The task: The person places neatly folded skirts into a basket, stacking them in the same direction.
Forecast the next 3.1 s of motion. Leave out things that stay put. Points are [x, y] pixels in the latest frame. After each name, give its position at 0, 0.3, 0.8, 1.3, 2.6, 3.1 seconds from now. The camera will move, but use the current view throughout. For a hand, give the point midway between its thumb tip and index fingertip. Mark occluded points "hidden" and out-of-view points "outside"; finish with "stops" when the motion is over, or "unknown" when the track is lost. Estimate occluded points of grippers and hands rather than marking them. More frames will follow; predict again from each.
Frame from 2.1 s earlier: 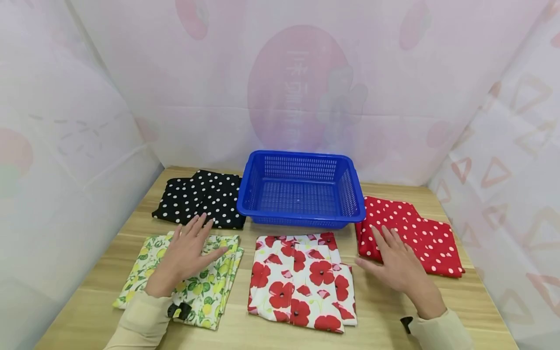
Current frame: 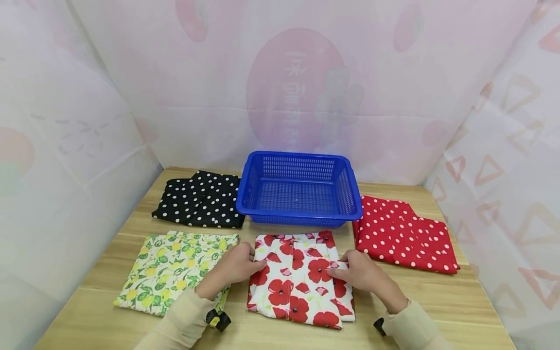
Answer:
white skirt with red poppy print: [300, 279] [300, 279] [299, 281] [299, 286] [300, 272] [300, 236]
left hand: [253, 262] [254, 263] [257, 262] [257, 267] [254, 252] [252, 218]
right hand: [326, 269] [325, 271] [325, 270] [324, 275] [325, 256] [327, 222]

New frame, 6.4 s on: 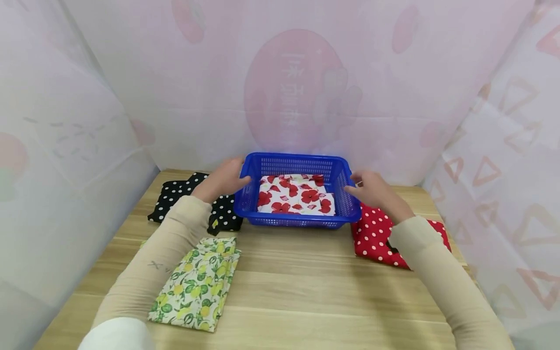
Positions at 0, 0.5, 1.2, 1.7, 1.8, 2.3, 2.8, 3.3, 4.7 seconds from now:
red polka-dot skirt: [400, 235] [400, 235] [400, 235] [402, 236] [402, 236] [401, 238] [400, 239] [398, 247] [386, 277]
left hand: [242, 170] [243, 181] [247, 187] stops
right hand: [340, 182] [368, 194] [380, 216] [376, 225] [375, 225] unknown

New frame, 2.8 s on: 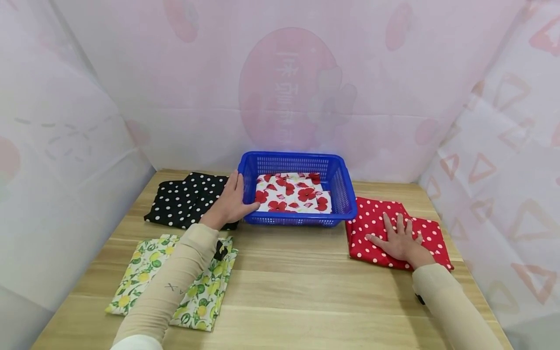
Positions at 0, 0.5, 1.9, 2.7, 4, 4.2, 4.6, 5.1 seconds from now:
red polka-dot skirt: [396, 235] [395, 243] [382, 273] [354, 278] [315, 278] stops
right hand: [369, 226] [367, 234] [353, 261] [326, 268] [289, 265] [296, 259] [331, 241] [358, 246]

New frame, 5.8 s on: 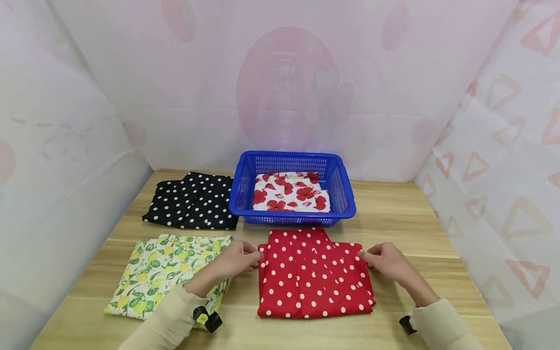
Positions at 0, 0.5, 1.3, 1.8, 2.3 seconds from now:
red polka-dot skirt: [313, 275] [316, 279] [315, 283] [314, 289] [309, 256]
left hand: [253, 255] [261, 261] [262, 263] [256, 264] [241, 234]
right hand: [355, 255] [344, 262] [344, 269] [344, 269] [344, 234]

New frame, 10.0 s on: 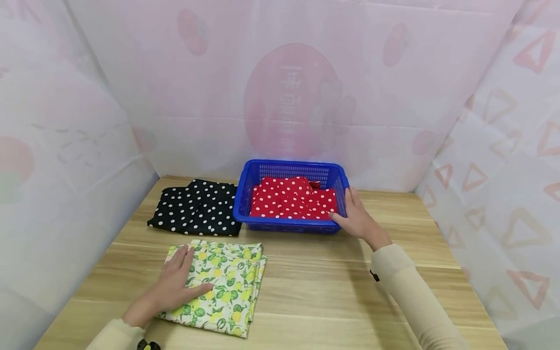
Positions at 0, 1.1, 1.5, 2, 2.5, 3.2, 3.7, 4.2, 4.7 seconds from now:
lemon-print skirt: [210, 287] [263, 285] [271, 283] stops
left hand: [197, 264] [248, 261] [256, 261] [243, 251] [218, 253] [227, 260] [230, 260] [231, 266] [230, 267]

